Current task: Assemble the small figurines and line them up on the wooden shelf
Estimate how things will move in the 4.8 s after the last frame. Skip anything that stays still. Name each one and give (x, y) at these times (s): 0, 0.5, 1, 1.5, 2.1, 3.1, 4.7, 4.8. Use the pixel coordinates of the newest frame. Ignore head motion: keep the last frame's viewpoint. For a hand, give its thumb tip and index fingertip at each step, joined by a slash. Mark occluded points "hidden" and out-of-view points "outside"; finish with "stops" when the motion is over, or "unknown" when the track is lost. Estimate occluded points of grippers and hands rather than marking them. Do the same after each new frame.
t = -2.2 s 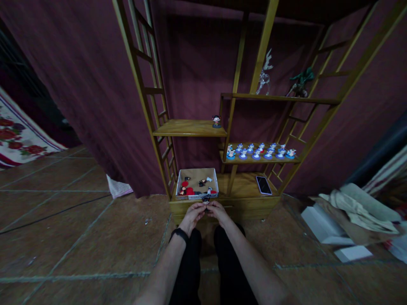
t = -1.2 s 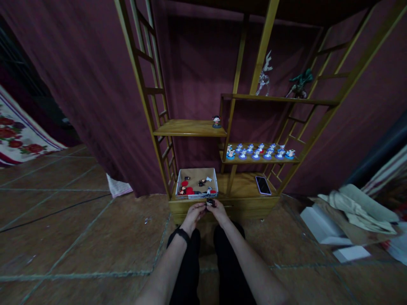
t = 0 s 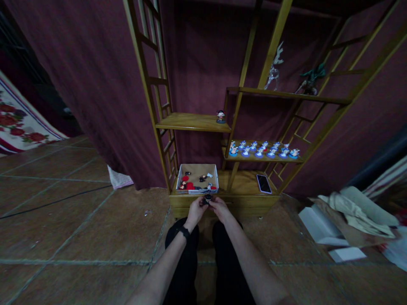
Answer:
black-haired figurine with hair buns: (207, 199) (211, 199) (211, 199) (208, 199) (207, 198) (204, 198) (210, 119) (212, 119)
left hand: (209, 206)/(208, 200) (208, 206)/(209, 197) (204, 206)/(208, 196) (206, 206)/(207, 201) (209, 205)/(209, 200) (209, 204)/(206, 199) (220, 126)/(208, 113) (221, 127)/(210, 115)

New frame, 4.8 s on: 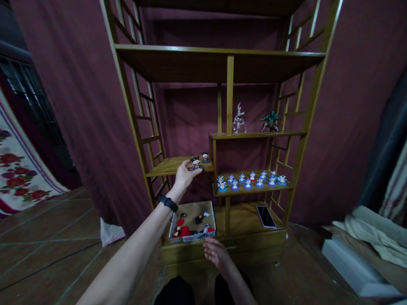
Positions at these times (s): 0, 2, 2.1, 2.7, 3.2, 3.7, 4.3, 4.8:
black-haired figurine with hair buns: (196, 164) (205, 157) stops
left hand: (202, 170)/(193, 161) (209, 155)/(207, 151) unknown
right hand: (209, 245)/(207, 240) (212, 238)/(209, 238) (212, 239)/(210, 238) (211, 225)/(208, 224) (206, 228)/(203, 225) (205, 221)/(201, 217) (188, 235)/(186, 227) (192, 232)/(193, 227)

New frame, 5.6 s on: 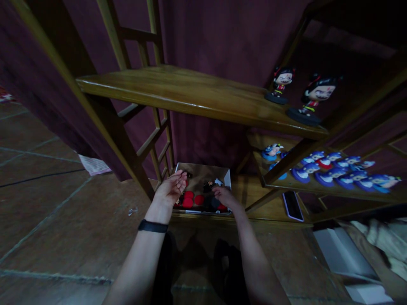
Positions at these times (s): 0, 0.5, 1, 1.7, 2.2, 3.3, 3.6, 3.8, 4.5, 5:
black-haired figurine with hair buns: (208, 187) (208, 189) (210, 182) (220, 183) (221, 181) (214, 182) (213, 185) (212, 187) (213, 188) (213, 183)
left hand: (182, 178)/(182, 172) (182, 178)/(181, 172) (181, 177)/(180, 171) (210, 189)/(210, 184) (216, 185)/(211, 182) (209, 185)/(206, 182) (210, 187)/(207, 185) (210, 188)/(206, 186) (210, 189)/(206, 187) (210, 186)/(205, 185)
right hand: (217, 197)/(211, 192) (210, 192)/(206, 184) (210, 182)/(208, 178) (221, 182)/(222, 178) (224, 181)/(224, 177) (215, 185)/(213, 179) (214, 188)/(212, 182) (215, 190)/(210, 184) (215, 192)/(210, 183) (215, 187)/(213, 184)

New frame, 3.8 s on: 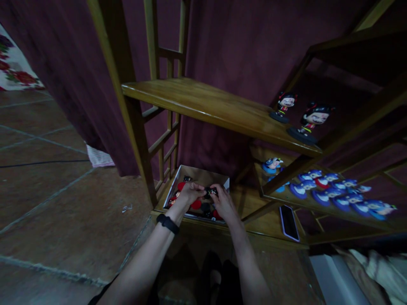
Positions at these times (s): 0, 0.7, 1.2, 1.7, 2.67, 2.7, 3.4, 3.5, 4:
black-haired figurine with hair buns: (211, 192) (212, 194) (212, 189) (213, 189) (212, 187) (211, 187) (212, 187) (213, 188) (221, 194)
left hand: (210, 193)/(205, 191) (209, 194)/(205, 191) (209, 191)/(205, 189) (214, 192)/(211, 192) (214, 192)/(209, 190) (214, 191)/(209, 190) (210, 190)/(210, 187) (210, 191)/(212, 188) (211, 197)/(216, 193)
right hand: (214, 195)/(210, 189) (213, 198)/(210, 188) (214, 193)/(213, 190) (214, 193)/(214, 193) (214, 190)/(212, 190) (214, 190)/(212, 190) (213, 191)/(213, 189) (213, 192)/(215, 190) (216, 196)/(220, 190)

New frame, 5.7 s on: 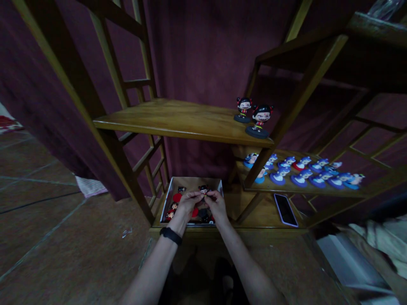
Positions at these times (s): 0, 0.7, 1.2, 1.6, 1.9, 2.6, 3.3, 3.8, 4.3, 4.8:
black-haired figurine with hair buns: (204, 192) (207, 194) (206, 192) (206, 193) (206, 196) (208, 214) (209, 257) (210, 256) (205, 266) (205, 258)
left hand: (204, 196)/(202, 195) (205, 197)/(203, 194) (203, 195)/(201, 194) (204, 196)/(202, 192) (204, 202)/(202, 195) (207, 222)/(203, 215) (209, 265)/(205, 256) (210, 274)/(205, 258) (212, 279)/(206, 256) (210, 277)/(200, 250)
right hand: (206, 197)/(207, 195) (205, 197)/(207, 189) (207, 197)/(209, 185) (208, 196)/(207, 191) (206, 201)/(206, 194) (208, 223)/(208, 212) (212, 266)/(211, 251) (214, 272)/(214, 255) (215, 280)/(214, 257) (217, 269)/(211, 251)

